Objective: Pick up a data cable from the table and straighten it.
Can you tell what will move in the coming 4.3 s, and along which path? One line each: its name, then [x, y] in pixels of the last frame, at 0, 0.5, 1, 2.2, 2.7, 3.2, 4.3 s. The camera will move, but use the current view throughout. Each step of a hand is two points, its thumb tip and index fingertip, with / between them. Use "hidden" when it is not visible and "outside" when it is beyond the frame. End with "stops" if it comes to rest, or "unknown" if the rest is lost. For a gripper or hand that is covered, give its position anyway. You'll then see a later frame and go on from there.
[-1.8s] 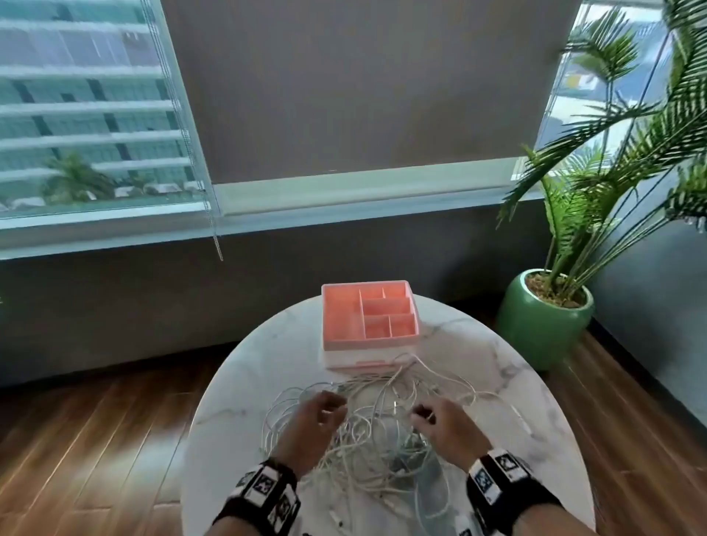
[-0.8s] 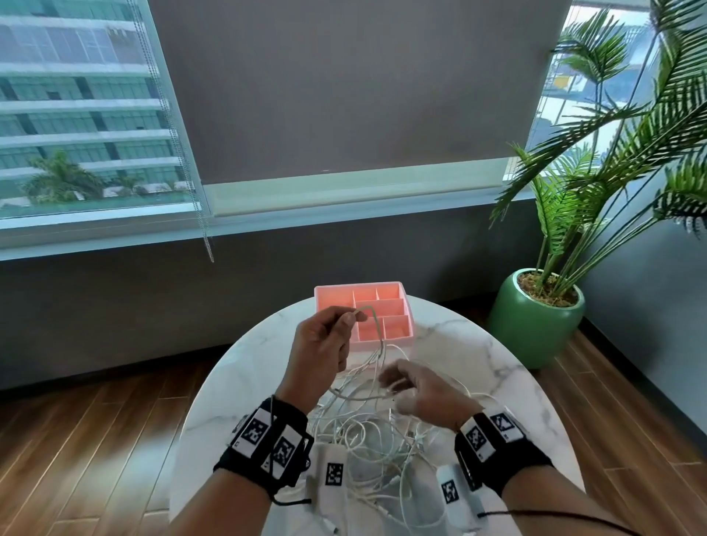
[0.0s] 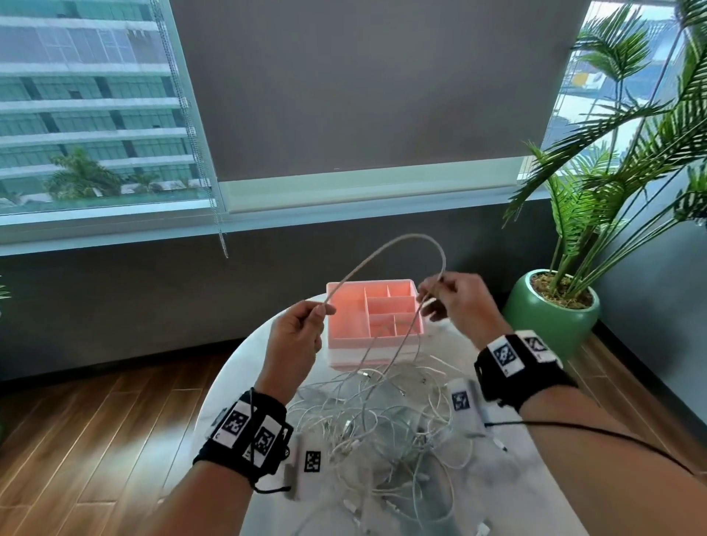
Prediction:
white data cable: [425, 238] [405, 214] [425, 214] [385, 360] [396, 360] [362, 385] [433, 482]
left hand: [317, 306]/[331, 314] [384, 323]/[385, 321] [385, 333]/[386, 345] [377, 359]/[394, 368] [345, 386]/[354, 401] [362, 362]/[363, 368] [318, 372]/[315, 406]
right hand: [428, 281]/[422, 292] [467, 140]/[449, 161] [445, 208]/[431, 217] [461, 327]/[448, 305] [451, 339]/[443, 345] [364, 380]/[366, 400] [554, 513]/[550, 515]

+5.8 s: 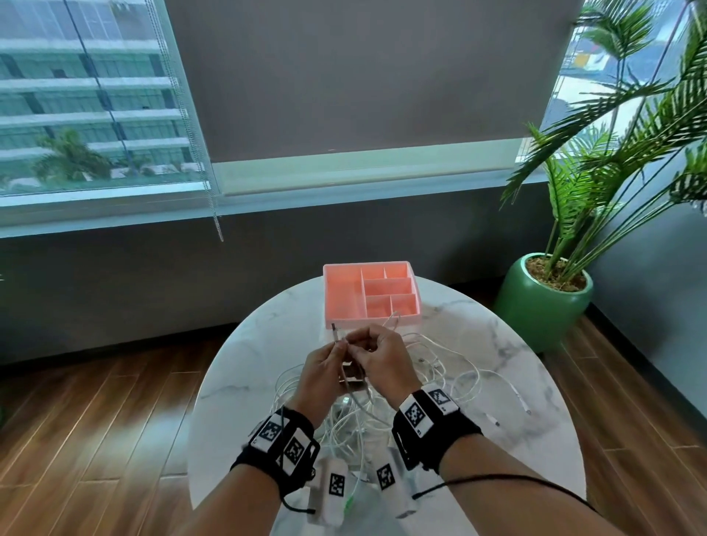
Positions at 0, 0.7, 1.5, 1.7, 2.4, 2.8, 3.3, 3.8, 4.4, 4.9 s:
white data cable: [345, 381] [329, 404] [337, 396] [340, 398] [357, 464] [366, 463] [342, 417] [363, 431] [366, 455] [417, 459]
white cable with green tag: [356, 381] [373, 383] [373, 336] [363, 370] [399, 324] [389, 317] [369, 362] [382, 345] [390, 328] [469, 375]
left hand: [344, 342]/[364, 348] [288, 329]/[298, 338] [346, 318]/[348, 339] [352, 323]/[355, 340] [360, 383]/[356, 382] [359, 369]/[356, 374] [351, 351]/[355, 360] [380, 381]/[378, 385] [362, 368]/[362, 374] [322, 334]/[335, 349]
right hand: [348, 345]/[348, 342] [446, 386]/[440, 385] [367, 325]/[370, 312] [356, 368]/[368, 352] [422, 271]/[404, 284] [387, 278]/[380, 287] [378, 370]/[377, 373] [387, 326]/[376, 339] [401, 299]/[393, 296] [557, 364]/[563, 381]

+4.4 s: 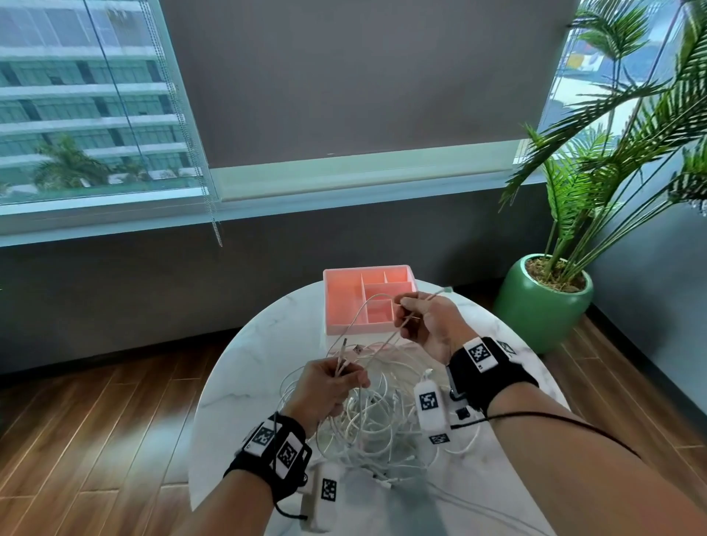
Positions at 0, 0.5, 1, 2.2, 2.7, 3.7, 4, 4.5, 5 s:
white data cable: [370, 464] [421, 467] [386, 426] [427, 348] [481, 373] [491, 419] [472, 443] [372, 434] [385, 435]
white cable with green tag: [392, 335] [472, 380] [479, 383] [432, 348] [480, 375] [491, 421] [484, 447] hidden hidden
white data cable: hidden hidden hidden hidden hidden hidden hidden [427, 384] [446, 307]
left hand: [365, 375]/[364, 381] [323, 341]/[337, 357] [338, 321]/[348, 344] [296, 327]/[304, 352] [301, 335]/[312, 362] [298, 340]/[309, 370] [334, 339]/[342, 371] [342, 357]/[339, 378] [345, 349]/[356, 369]
right hand: [403, 304]/[395, 301] [560, 368]/[566, 384] [359, 361]/[357, 341] [502, 302]/[519, 313] [615, 333]/[641, 368] [702, 457]/outside [614, 476]/[633, 473] [436, 396]/[433, 401] [445, 311]/[436, 311]

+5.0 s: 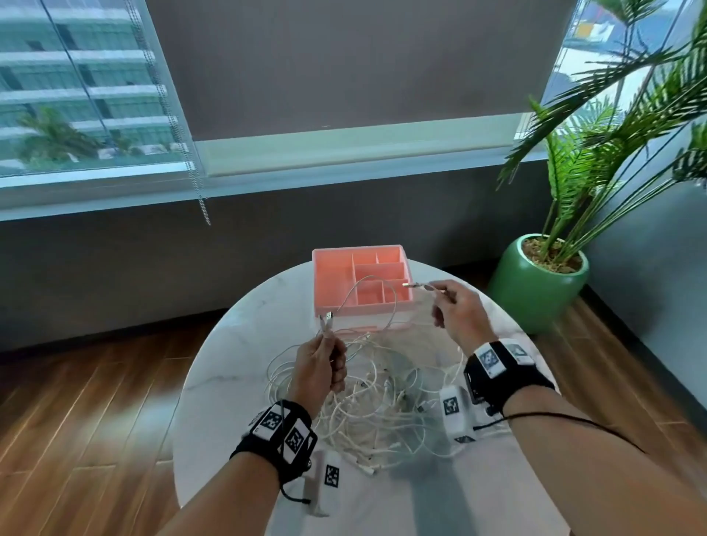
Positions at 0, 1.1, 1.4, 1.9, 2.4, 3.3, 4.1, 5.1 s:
white data cable: [370, 420] [355, 381] [370, 412] [407, 445] [359, 436] [357, 436] [400, 419] [374, 411]
white data cable: [436, 290] [377, 369] [404, 357] [392, 311] [395, 306] [369, 318] [471, 226] [365, 334]
left hand: [330, 332]/[342, 354] [292, 309]/[303, 332] [318, 316]/[318, 344] [330, 345]/[333, 367] [337, 347]/[334, 337] [373, 363]/[370, 373] [339, 333]/[336, 334] [352, 337]/[349, 333]
right hand: [435, 293]/[426, 293] [414, 374]/[412, 374] [436, 344]/[433, 344] [408, 273]/[409, 279] [396, 316]/[389, 310] [372, 301]/[368, 314] [464, 198]/[453, 204] [359, 324]/[360, 327]

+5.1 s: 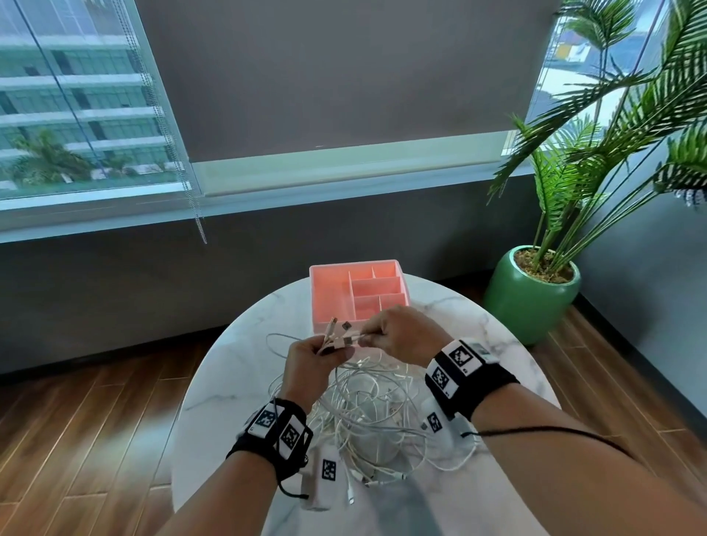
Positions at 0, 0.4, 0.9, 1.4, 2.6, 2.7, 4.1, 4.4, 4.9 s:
white data cable: [376, 425] [406, 444] [412, 441] [335, 396] [383, 449] [379, 443] [358, 416] [359, 402] [363, 414]
white data cable: [365, 348] [427, 277] [497, 445] [493, 431] hidden hidden hidden hidden hidden
thin white data cable: hidden hidden [479, 373] [479, 373] [470, 378] [454, 375] [353, 341] [397, 351] [359, 378]
left hand: [352, 351]/[349, 347] [347, 358]/[346, 363] [318, 344]/[306, 365] [316, 328]/[324, 345] [325, 358]/[331, 377] [328, 355]/[327, 379] [335, 345]/[353, 351] [315, 343]/[333, 346] [339, 341]/[357, 350]
right hand: [359, 339]/[360, 341] [398, 218]/[387, 226] [590, 348]/[607, 367] [332, 397]/[330, 405] [446, 433]/[457, 441] [453, 411]/[454, 420] [347, 336]/[338, 344] [397, 315]/[382, 321] [345, 350]/[338, 362]

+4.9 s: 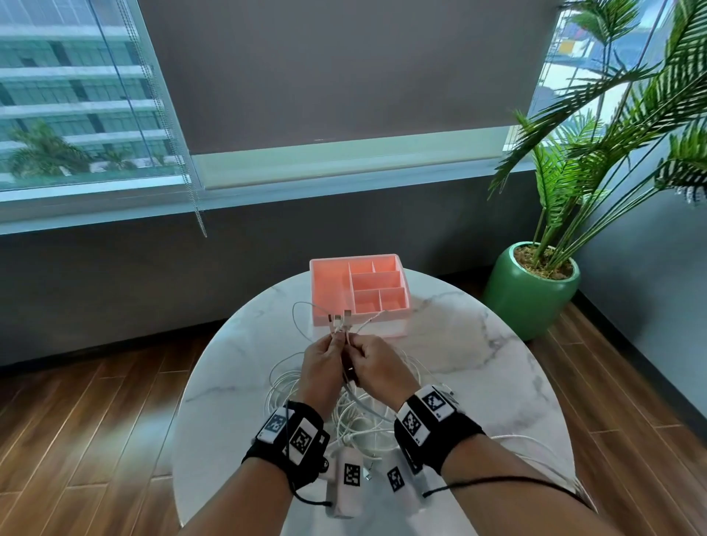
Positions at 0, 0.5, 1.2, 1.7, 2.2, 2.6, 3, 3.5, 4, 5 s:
white data cable: [362, 406] [351, 408] [360, 415] [360, 429] [399, 449] [402, 447] [369, 423] [341, 388] [378, 409] [352, 448]
thin white data cable: [359, 370] [379, 385] [382, 324] [379, 351] [390, 311] [441, 371] [442, 396] hidden hidden hidden
left hand: [339, 334]/[357, 343] [276, 321]/[283, 331] [338, 318]/[342, 331] [381, 373]/[361, 373] [332, 370]/[318, 368] [314, 352]/[307, 364] [318, 343]/[311, 357] [295, 332]/[306, 351] [285, 333]/[295, 347] [312, 357]/[305, 375]
right hand: [345, 343]/[338, 355] [431, 394]/[429, 399] [385, 312]/[366, 310] [387, 321]/[369, 344] [420, 241]/[403, 250] [521, 333]/[513, 336] [447, 345]/[477, 339] [351, 396]/[357, 413] [437, 428]/[466, 451] [401, 426]/[406, 420]

